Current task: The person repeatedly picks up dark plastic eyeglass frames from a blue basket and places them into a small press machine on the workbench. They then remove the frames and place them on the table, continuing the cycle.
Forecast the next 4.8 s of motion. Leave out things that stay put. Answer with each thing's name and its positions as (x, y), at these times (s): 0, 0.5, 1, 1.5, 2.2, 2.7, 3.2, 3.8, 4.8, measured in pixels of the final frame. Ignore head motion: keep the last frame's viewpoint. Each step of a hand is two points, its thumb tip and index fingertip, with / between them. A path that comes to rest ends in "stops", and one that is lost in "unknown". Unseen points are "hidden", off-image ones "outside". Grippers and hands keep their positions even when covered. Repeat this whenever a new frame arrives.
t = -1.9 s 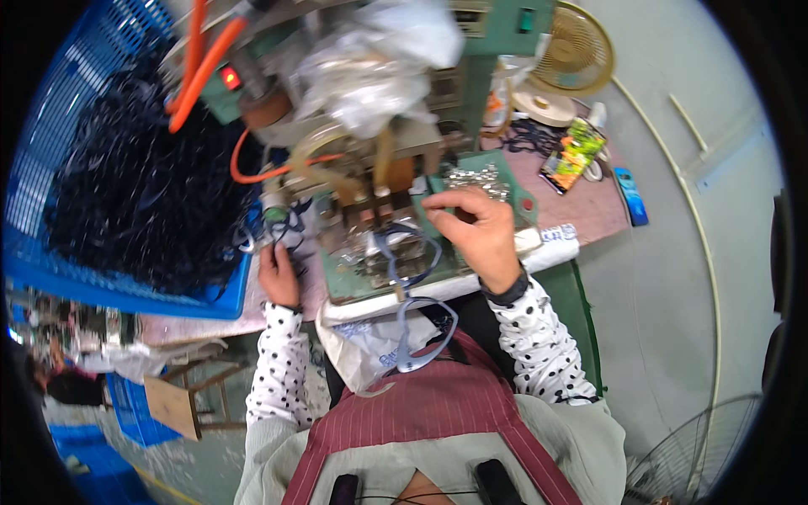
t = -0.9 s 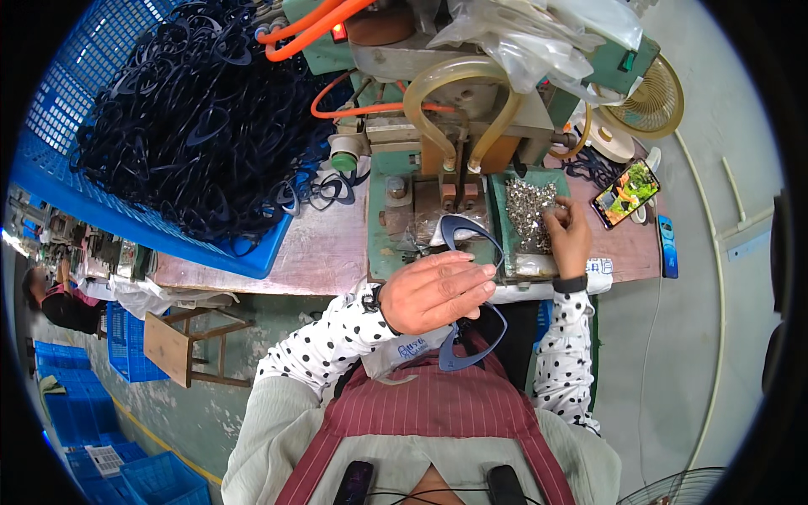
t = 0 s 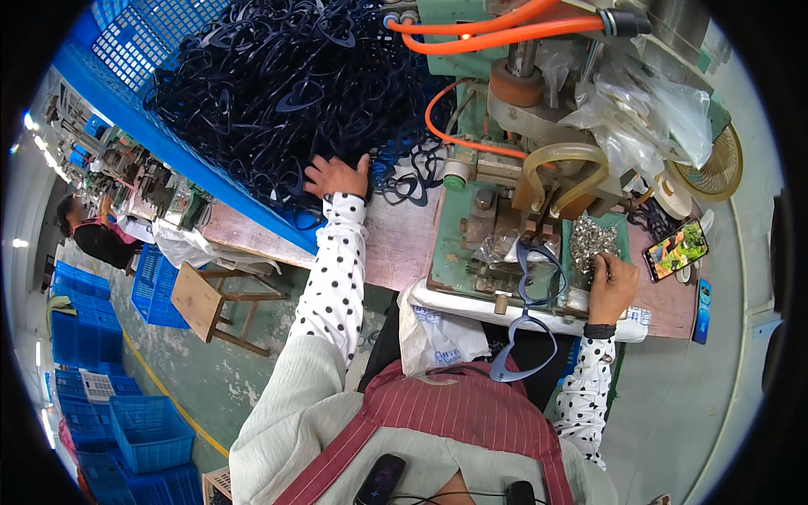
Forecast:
navy heart-shaped eyeglass frame: (407, 187) (406, 193) (410, 177) (459, 197) (533, 313) (529, 313) (529, 313) (529, 313) hidden
navy heart-shaped eyeglass frame: hidden hidden hidden hidden hidden hidden hidden (370, 177) (524, 312)
left hand: (363, 162)/(334, 167) (406, 218)/(410, 214) (416, 180)/(400, 148) (452, 198)/(456, 176) (525, 330)/(548, 312) (494, 312)/(506, 296) (377, 181)/(365, 171) (369, 183)/(363, 180) (523, 329)/(544, 308)
right hand: (599, 257)/(604, 255) (606, 258)/(609, 254) (545, 250)/(554, 231) (530, 243)/(560, 217) (608, 270)/(617, 259) (597, 261)/(600, 262) (599, 259)/(601, 258) (558, 255)/(560, 242) (598, 267)/(611, 251)

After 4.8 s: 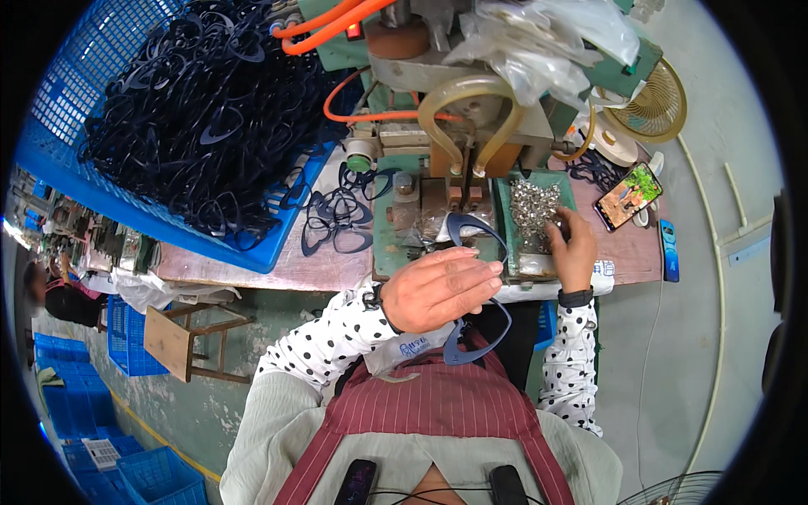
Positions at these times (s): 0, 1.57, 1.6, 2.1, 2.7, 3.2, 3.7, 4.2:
navy heart-shaped eyeglass frame: (331, 235) (381, 271) (410, 281) (442, 304) (450, 295) (480, 285) (429, 282) (429, 282)
left hand: (478, 306)/(494, 281) (396, 261)/(410, 252) (420, 274)/(436, 271) (447, 301)/(469, 277) (447, 292)/(477, 277) (477, 298)/(503, 284) (331, 208)/(343, 190) (330, 233)/(341, 216)
right hand: (549, 228)/(561, 210) (504, 226)/(503, 211) (496, 229)/(494, 214) (489, 219)/(489, 205) (467, 213)/(488, 186) (557, 238)/(565, 227) (546, 215)/(548, 215) (556, 215)/(560, 212)

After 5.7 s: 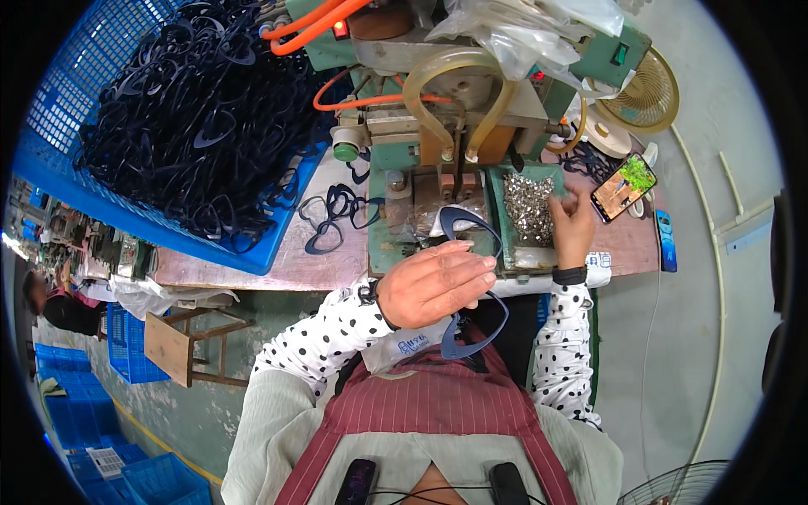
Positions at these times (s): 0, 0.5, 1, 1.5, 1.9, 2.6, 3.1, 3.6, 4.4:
navy heart-shaped eyeglass frame: (353, 207) (353, 207) (339, 209) (337, 225) (311, 183) (468, 281) (469, 283) (477, 284) (477, 284)
navy heart-shaped eyeglass frame: hidden hidden hidden hidden hidden (316, 220) (316, 220) (327, 214) (460, 283)
left hand: (472, 299)/(489, 274) (464, 300)/(482, 278) (339, 202)/(338, 193) (342, 230)/(353, 215) (318, 184)/(324, 160) (470, 298)/(492, 279) (468, 291)/(486, 274) (331, 239)/(334, 226) (466, 289)/(481, 267)
right hand: (552, 201)/(565, 187) (542, 211)/(546, 210) (535, 208)/(537, 203) (512, 208)/(512, 194) (470, 219)/(484, 190) (553, 210)/(561, 197) (543, 217)/(546, 213) (538, 214)/(541, 211) (474, 227)/(474, 208)

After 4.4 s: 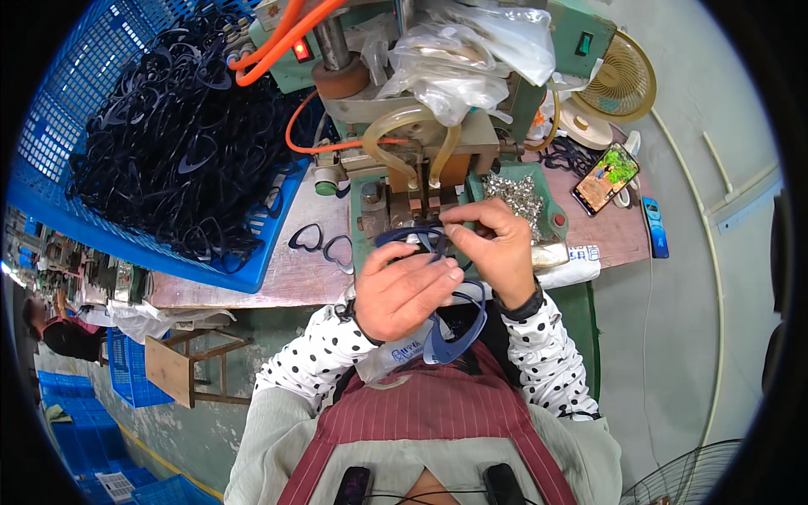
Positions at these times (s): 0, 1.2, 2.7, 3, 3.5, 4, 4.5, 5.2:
navy heart-shaped eyeglass frame: (323, 246) (323, 246) (323, 240) (367, 270) (448, 287) stops
left hand: (446, 295)/(457, 271) (454, 300)/(480, 287) (331, 229)/(327, 218) (371, 268)/(378, 249) (450, 298)/(464, 280) (409, 276)/(407, 237) (296, 85)/(287, 87) (307, 178)/(307, 170)
right hand: (450, 233)/(449, 213) (518, 217)/(526, 211) (450, 222)/(451, 206) (428, 214)/(447, 182) (523, 212)/(533, 196) (530, 222)/(536, 217) (536, 223)/(538, 217) (523, 212)/(526, 208)

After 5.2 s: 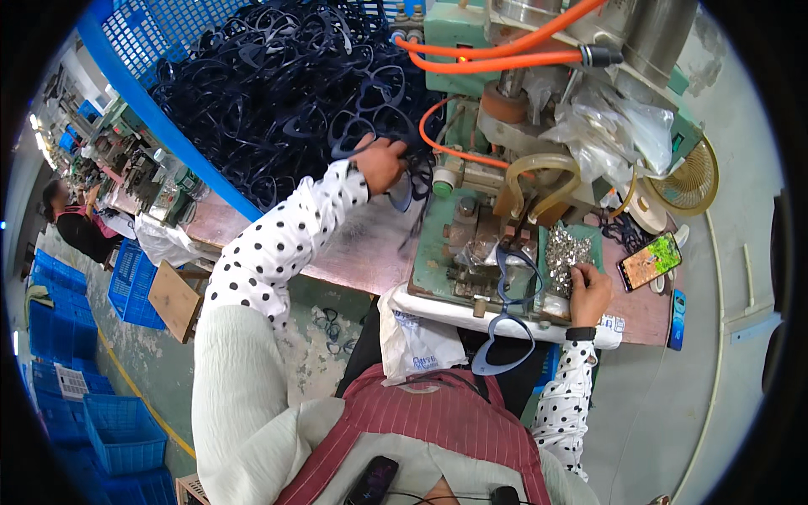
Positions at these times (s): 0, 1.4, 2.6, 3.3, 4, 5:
navy heart-shaped eyeglass frame: hidden hidden (453, 213) (500, 321) (506, 311) (511, 313)
navy heart-shaped eyeglass frame: hidden (384, 251) (384, 251) (384, 251) (384, 251) (339, 250)
left hand: (396, 172)/(398, 165) (427, 159)/(419, 161) (469, 197)/(486, 183) (506, 288)/(507, 301) (504, 289)/(525, 290) (338, 253)/(342, 248)
right hand: (575, 271)/(578, 269) (581, 278)/(584, 274) (510, 245)/(539, 220) (575, 258)/(589, 247) (584, 272)/(592, 264) (579, 270)/(585, 265)

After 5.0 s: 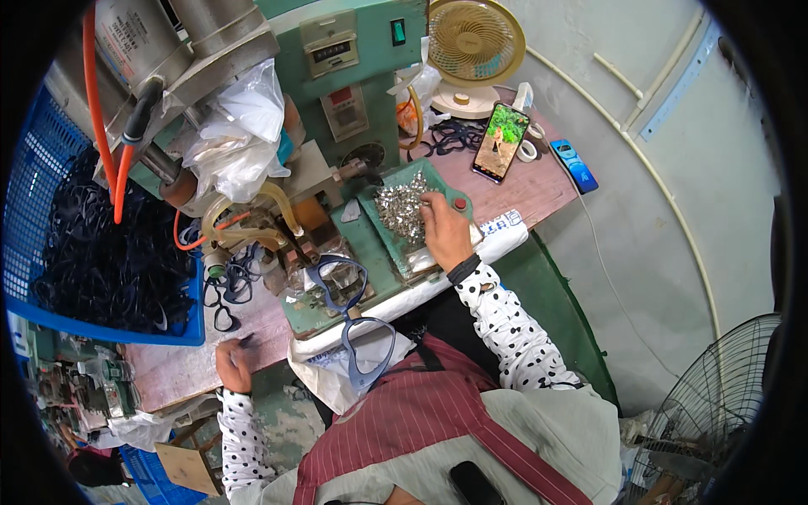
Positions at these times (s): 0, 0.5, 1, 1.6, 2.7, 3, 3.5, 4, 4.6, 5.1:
navy heart-shaped eyeglass frame: (237, 346) (316, 326) (339, 342) (345, 316) (348, 317) (348, 317) hidden hidden hidden hidden
navy heart-shaped eyeglass frame: hidden hidden hidden hidden hidden (234, 276) (243, 296) (358, 323) (393, 297) (368, 313)
left hand: (239, 349)/(238, 343) (332, 318)/(337, 297) (368, 343)/(370, 323) (369, 323)/(377, 302) (248, 283)/(245, 277) (227, 282)/(222, 284) (230, 284)/(227, 272) (331, 327)/(325, 310) (374, 326)/(370, 299) (246, 281)/(239, 268)
right hand: (424, 207)/(426, 199) (364, 240)/(355, 228) (319, 254)/(332, 217) (439, 214)/(442, 201) (423, 205)/(425, 204) (392, 218)/(393, 214) (338, 253)/(334, 242) (328, 251)/(339, 211) (432, 217)/(437, 207) (432, 207)/(433, 198)

